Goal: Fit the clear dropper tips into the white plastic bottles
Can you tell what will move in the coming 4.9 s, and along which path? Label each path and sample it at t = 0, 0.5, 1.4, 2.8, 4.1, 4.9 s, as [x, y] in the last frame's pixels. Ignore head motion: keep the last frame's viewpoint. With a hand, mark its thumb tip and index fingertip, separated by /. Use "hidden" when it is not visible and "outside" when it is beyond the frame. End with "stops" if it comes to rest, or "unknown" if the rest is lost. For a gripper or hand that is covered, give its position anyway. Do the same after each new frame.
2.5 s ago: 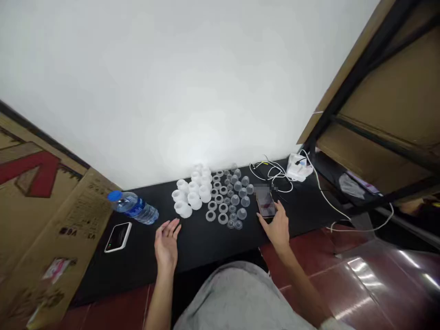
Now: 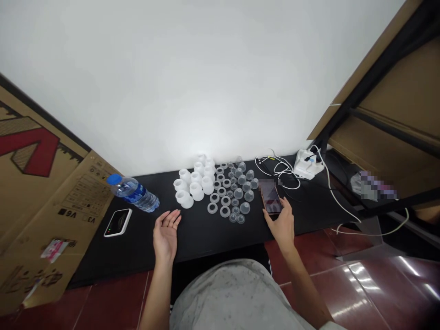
translucent screw ring: [225, 212] [225, 212] [225, 212] [215, 216] [216, 224] [218, 223]
clear dropper tip: [241, 219] [241, 219] [241, 219] [245, 217] [220, 222] [220, 221]
left hand: [158, 218]/[168, 213] [148, 223]/[168, 210] [217, 224]/[213, 209] [216, 221]/[215, 222] [218, 227]/[220, 221] [218, 227]/[222, 219]
right hand: [265, 208]/[280, 197] [267, 206]/[263, 196] [248, 207]/[251, 195] [245, 221]/[245, 214] [224, 225]/[216, 221] [225, 221]/[221, 218]

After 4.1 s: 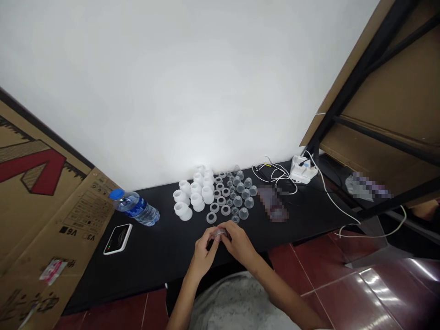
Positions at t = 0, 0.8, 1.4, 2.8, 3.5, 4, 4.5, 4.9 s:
translucent screw ring: [217, 234] [219, 233] [218, 233] [217, 238] [225, 231] [223, 225] stops
clear dropper tip: [221, 232] [221, 231] [220, 232] [220, 235] [229, 231] [229, 226] stops
white plastic bottle: [183, 212] [183, 212] [183, 212] [183, 212] [192, 220] [205, 226] stops
left hand: [219, 237]/[221, 230] [219, 237]/[223, 228] [216, 237]/[222, 229] [188, 225]/[174, 217] [188, 226]/[188, 217] [196, 230]/[196, 217] [198, 231]/[198, 219] [198, 230]/[198, 221]
right hand: [225, 234]/[217, 230] [226, 231]/[222, 228] [223, 233]/[218, 226] [224, 239]/[219, 234] [230, 232]/[230, 234] [232, 228]/[230, 227] stops

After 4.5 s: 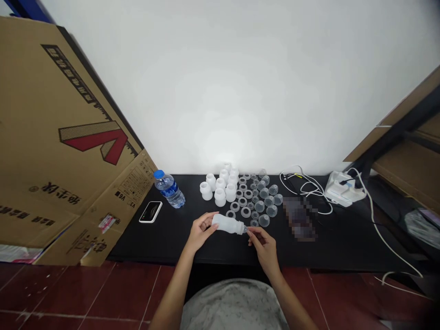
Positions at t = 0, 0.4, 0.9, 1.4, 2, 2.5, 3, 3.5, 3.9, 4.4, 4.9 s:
translucent screw ring: [241, 228] [241, 228] [241, 230] [242, 231] [243, 231] [245, 231] [246, 232] [248, 232] [237, 222] [229, 220] [234, 222]
clear dropper tip: [246, 230] [246, 230] [246, 232] [247, 232] [248, 232] [251, 232] [252, 232] [254, 232] [241, 219] [235, 220] [240, 223]
white plastic bottle: [226, 224] [226, 224] [227, 226] [228, 228] [229, 230] [231, 230] [233, 231] [235, 232] [225, 227] [215, 219] [220, 221]
clear dome cap: [264, 220] [264, 220] [264, 220] [264, 220] [264, 220] [264, 220] [264, 220] [264, 220] [264, 220] [266, 224] [247, 221]
left hand: [217, 225]/[218, 213] [217, 224]/[219, 215] [218, 226]/[220, 216] [220, 230]/[220, 220] [222, 227]/[223, 220] [224, 226]/[226, 220] [228, 228]/[230, 224] [234, 240]/[233, 225] [227, 234]/[223, 222] [214, 221]/[209, 211] [216, 224]/[214, 212]
right hand: [249, 232]/[247, 230] [249, 232]/[247, 231] [251, 229]/[251, 246] [242, 238]/[244, 226] [244, 236]/[245, 227] [246, 236]/[247, 226] [248, 236]/[248, 225] [251, 236]/[248, 226] [255, 233]/[253, 223] [265, 225]/[271, 223] [251, 226]/[253, 221]

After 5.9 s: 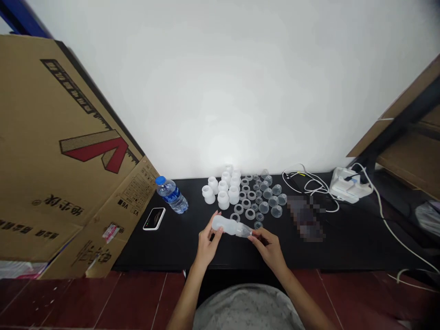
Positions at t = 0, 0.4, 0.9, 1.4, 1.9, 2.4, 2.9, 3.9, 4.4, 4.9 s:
translucent screw ring: [240, 229] [252, 225] [226, 219] [212, 209] [213, 203] [213, 200] [209, 203] [207, 209] stops
clear dropper tip: [246, 232] [258, 221] [226, 215] [207, 205] [211, 200] [215, 194] [209, 199] [205, 205] stops
white plastic bottle: [226, 225] [240, 236] [227, 225] [221, 213] [215, 211] [210, 212] stops
clear dome cap: [245, 231] [255, 222] [225, 216] [207, 206] [212, 200] [214, 196] [208, 200] [205, 206] stops
translucent screw ring: [235, 217] [235, 217] [235, 217] [235, 217] [235, 217] [235, 217] [235, 217] [238, 222] [235, 223] [241, 230]
clear dropper tip: [256, 234] [256, 234] [256, 234] hidden hidden hidden hidden [246, 231] stops
left hand: [221, 226]/[216, 212] [238, 245]/[237, 229] [230, 231]/[226, 222] [227, 223]/[210, 210] [219, 205]/[211, 211] [211, 215]/[202, 207] [210, 218]/[206, 210] [238, 226]/[241, 223] [235, 227]/[236, 228] [243, 236]/[240, 225]
right hand: [250, 236]/[250, 238] [260, 226]/[257, 215] [259, 230]/[254, 226] [254, 228]/[254, 231] [255, 228]/[254, 231] [251, 229]/[251, 232] [253, 229]/[251, 232] [249, 230]/[247, 228] [249, 230]/[246, 227] [245, 233]/[247, 229]

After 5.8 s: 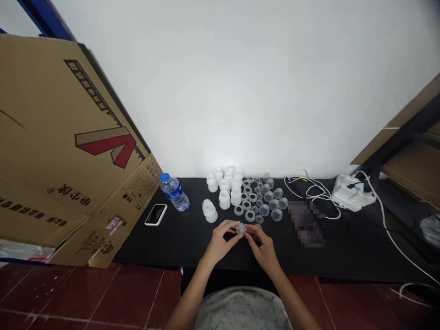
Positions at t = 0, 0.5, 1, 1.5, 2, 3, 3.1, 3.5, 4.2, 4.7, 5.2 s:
translucent screw ring: [240, 228] [237, 229] [242, 234] [239, 232] [242, 231] [250, 237] [250, 236] [252, 236] [252, 233] stops
clear dropper tip: [243, 229] [240, 230] [244, 234] [241, 233] [243, 232] [245, 238] [245, 237] [249, 236] [251, 234] [252, 235] [256, 233]
white plastic bottle: [224, 200] [224, 200] [224, 200] [224, 200] [224, 200] [224, 200] [224, 200] [225, 198] [227, 211] [233, 215] [237, 222]
left hand: [241, 235]/[241, 224] [241, 236]/[238, 228] [243, 239]/[248, 232] [244, 241]/[240, 229] [245, 240]/[243, 226] [230, 216]/[231, 216] [231, 216]/[232, 214] [236, 210]/[233, 202] [232, 224]/[227, 224] [235, 221]/[231, 213] [237, 232]/[234, 221]
right hand: [247, 234]/[244, 227] [241, 248]/[241, 222] [241, 250]/[240, 225] [239, 258]/[244, 219] [241, 255]/[244, 219] [245, 239]/[242, 232] [245, 238]/[241, 234] [245, 237]/[245, 237] [249, 234]/[248, 231] [249, 235]/[248, 231] [253, 234]/[257, 233]

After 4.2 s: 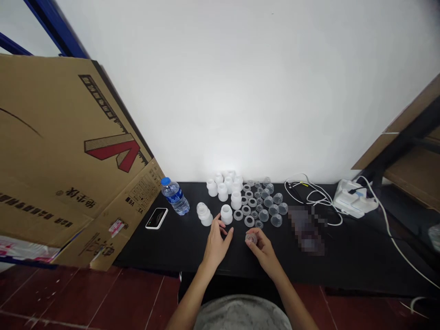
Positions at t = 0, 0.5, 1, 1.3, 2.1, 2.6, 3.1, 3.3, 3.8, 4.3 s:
white plastic bottle: [226, 215] [232, 219] [236, 226] [236, 226] [234, 231] stops
left hand: [231, 228]/[226, 229] [234, 225]/[230, 218] [236, 236]/[233, 226] [233, 234]/[227, 226] [229, 231]/[229, 222] [226, 227]/[226, 218] [226, 228]/[226, 219] stops
right hand: [247, 239]/[247, 236] [248, 241]/[247, 236] [252, 239]/[256, 239] [259, 233]/[258, 233] [255, 235]/[255, 233] [252, 237]/[252, 232] [251, 237]/[251, 235] [254, 233]/[255, 249] [255, 234]/[257, 250] [255, 234]/[256, 246]

